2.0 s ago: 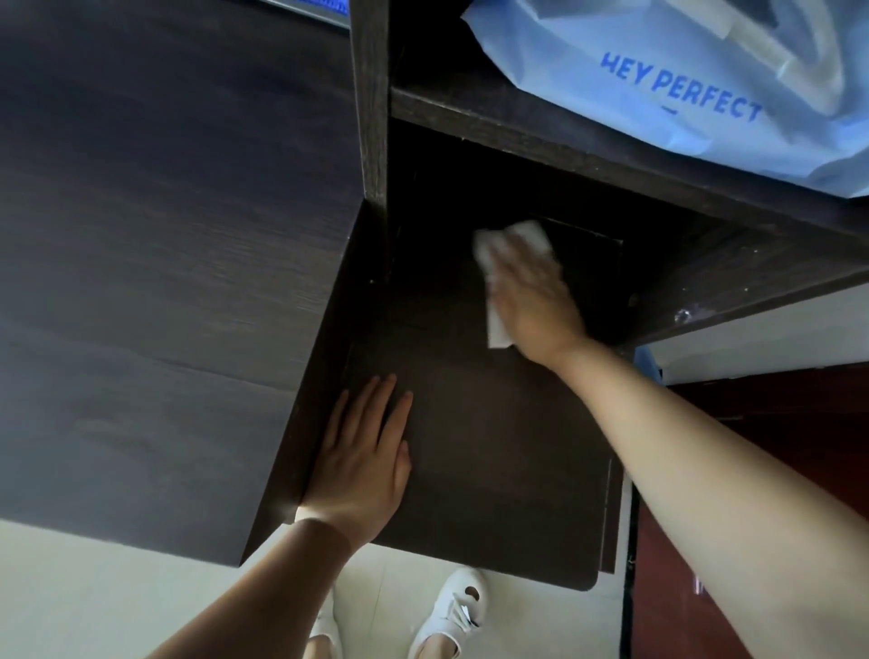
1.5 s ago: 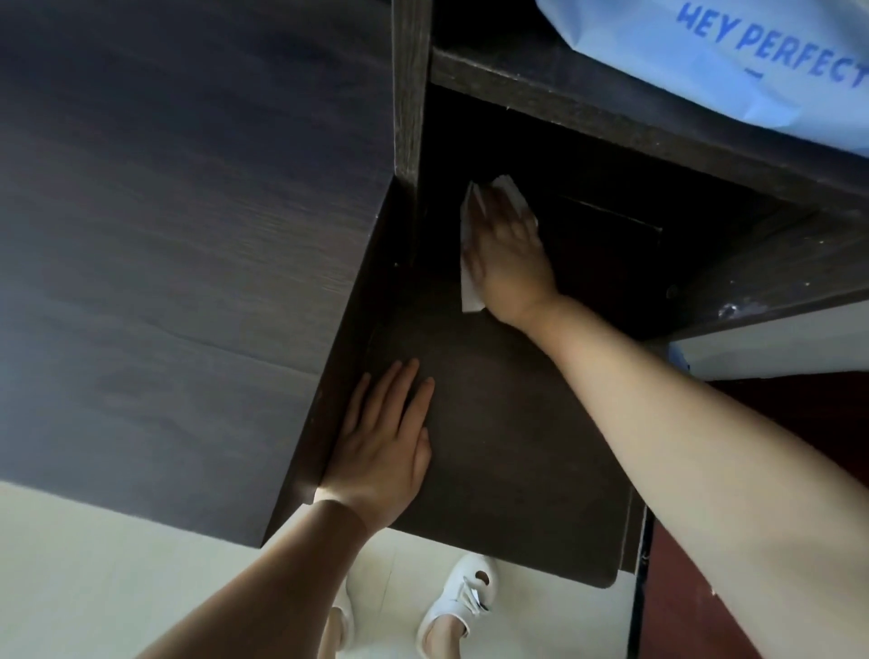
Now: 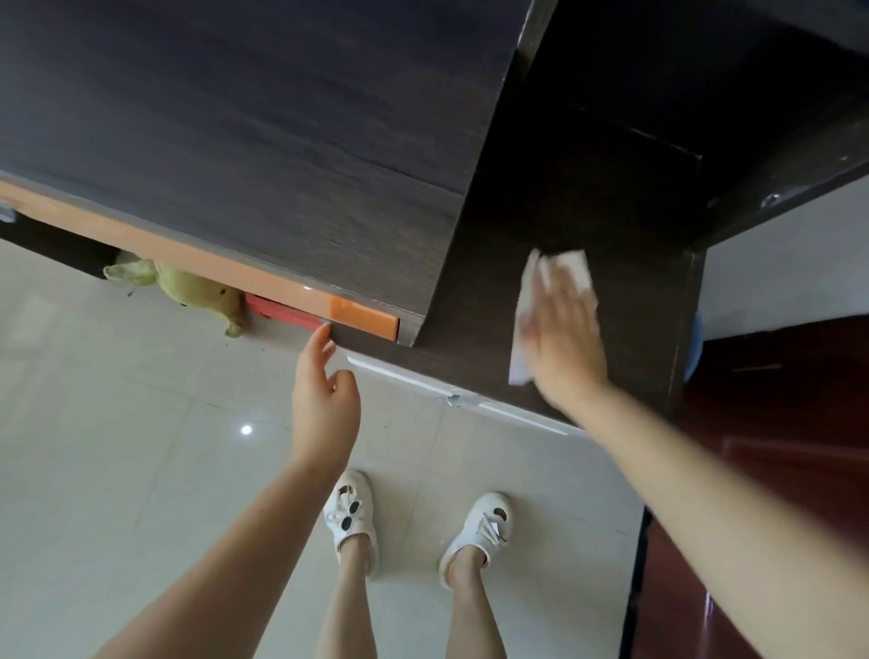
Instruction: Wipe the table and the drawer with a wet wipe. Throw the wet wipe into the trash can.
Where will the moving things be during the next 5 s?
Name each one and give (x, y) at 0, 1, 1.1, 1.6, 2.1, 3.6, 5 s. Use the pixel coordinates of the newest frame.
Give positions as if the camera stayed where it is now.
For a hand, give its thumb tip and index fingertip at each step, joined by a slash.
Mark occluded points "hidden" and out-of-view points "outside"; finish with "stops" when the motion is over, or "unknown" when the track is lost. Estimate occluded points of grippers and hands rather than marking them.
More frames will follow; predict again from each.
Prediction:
white wet wipe: (549, 307) (637, 372) (560, 342) (551, 329) (502, 297) outside (623, 341)
left hand: (334, 371)/(327, 317) (477, 393)/(489, 364) (499, 358)/(499, 320) (489, 315)/(474, 291) (500, 309)/(475, 277) outside (642, 395)/(636, 374)
right hand: (533, 309)/(545, 263) (610, 371)/(636, 334) (531, 350)/(553, 305) (541, 358)/(538, 303) (496, 322)/(471, 283) outside (712, 360)/(709, 343)

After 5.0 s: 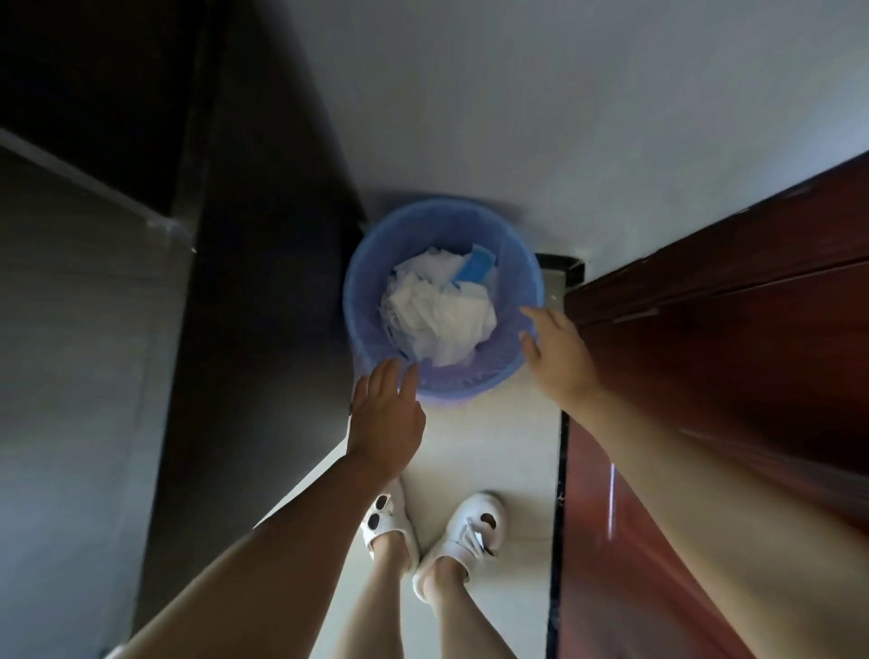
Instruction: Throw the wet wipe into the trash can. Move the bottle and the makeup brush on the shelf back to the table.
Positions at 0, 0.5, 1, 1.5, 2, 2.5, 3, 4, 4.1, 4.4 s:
left hand: (412, 416)/(413, 381) (372, 508)/(321, 302) unknown
right hand: (525, 335)/(525, 307) (652, 399)/(657, 266) unknown

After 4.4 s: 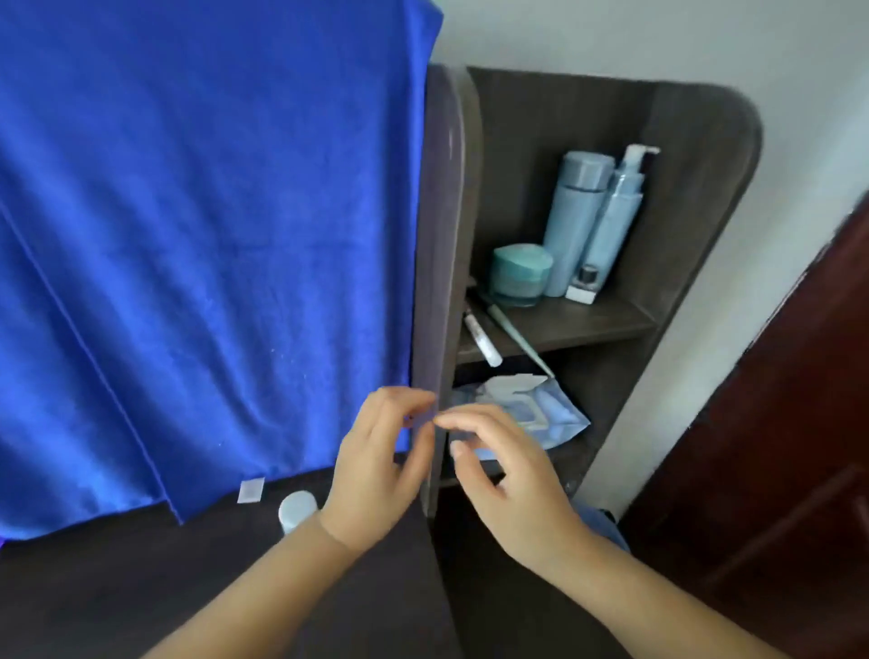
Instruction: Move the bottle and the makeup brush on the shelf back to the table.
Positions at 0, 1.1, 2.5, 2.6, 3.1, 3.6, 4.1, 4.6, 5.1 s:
teal jar: (520, 274) (550, 269) (245, 553) (237, 558) stops
small square bottle with black cap: (584, 284) (611, 276) (332, 550) stops
white-handled makeup brush: (477, 330) (477, 330) (477, 330) (477, 330) (492, 328) (510, 324) (532, 321) (207, 554) (101, 616)
green-handled makeup brush: (512, 330) (512, 330) (512, 330) (512, 330) (512, 330) (523, 327) (591, 324) (317, 535) (157, 608)
left hand: (428, 421)/(435, 395) (570, 276)/(528, 234) (273, 572)/(244, 507) (275, 524)/(253, 474) (500, 334)/(507, 321) (476, 311)/(472, 297) (534, 303)/(527, 309) (208, 536)/(219, 536) (102, 587)/(103, 590)
right hand: (456, 442)/(431, 421) (600, 281)/(616, 269) (317, 559)/(340, 517) (322, 538)/(340, 499) (562, 306)/(547, 304) (499, 298)/(514, 306) (574, 284)/(575, 290) (292, 507)/(302, 514) (155, 571)/(163, 580)

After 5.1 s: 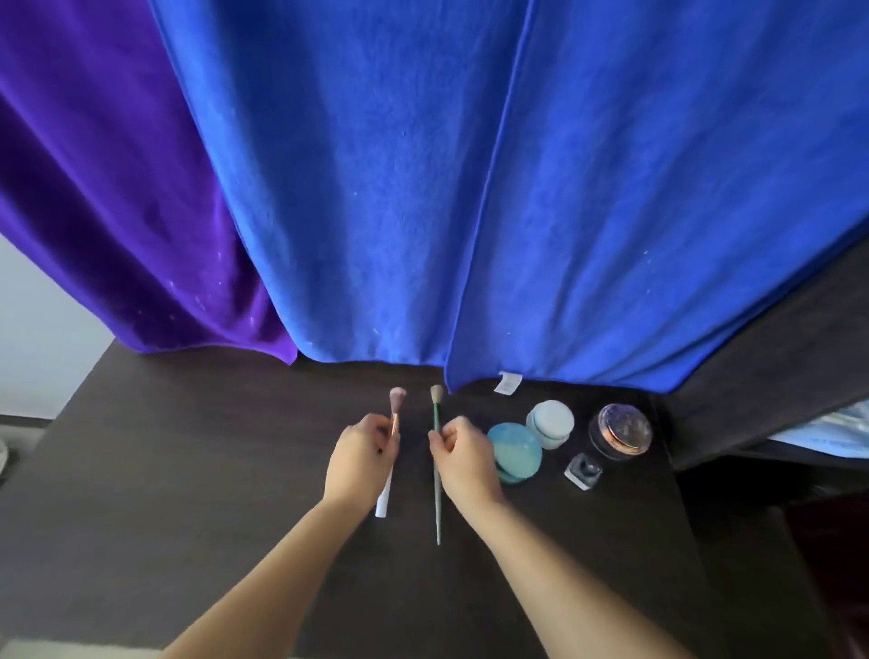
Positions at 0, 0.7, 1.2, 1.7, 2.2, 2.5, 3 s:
blue capped bottle: outside outside outside outside outside outside (241, 443)
blue pump bottle: outside outside outside outside outside outside (428, 440)
left hand: (393, 429)/(392, 432) (487, 370)/(473, 352) outside outside outside outside (271, 504)/(243, 440)
right hand: (432, 431)/(441, 442) (541, 364)/(553, 355) outside outside outside outside (384, 493)/(419, 452)

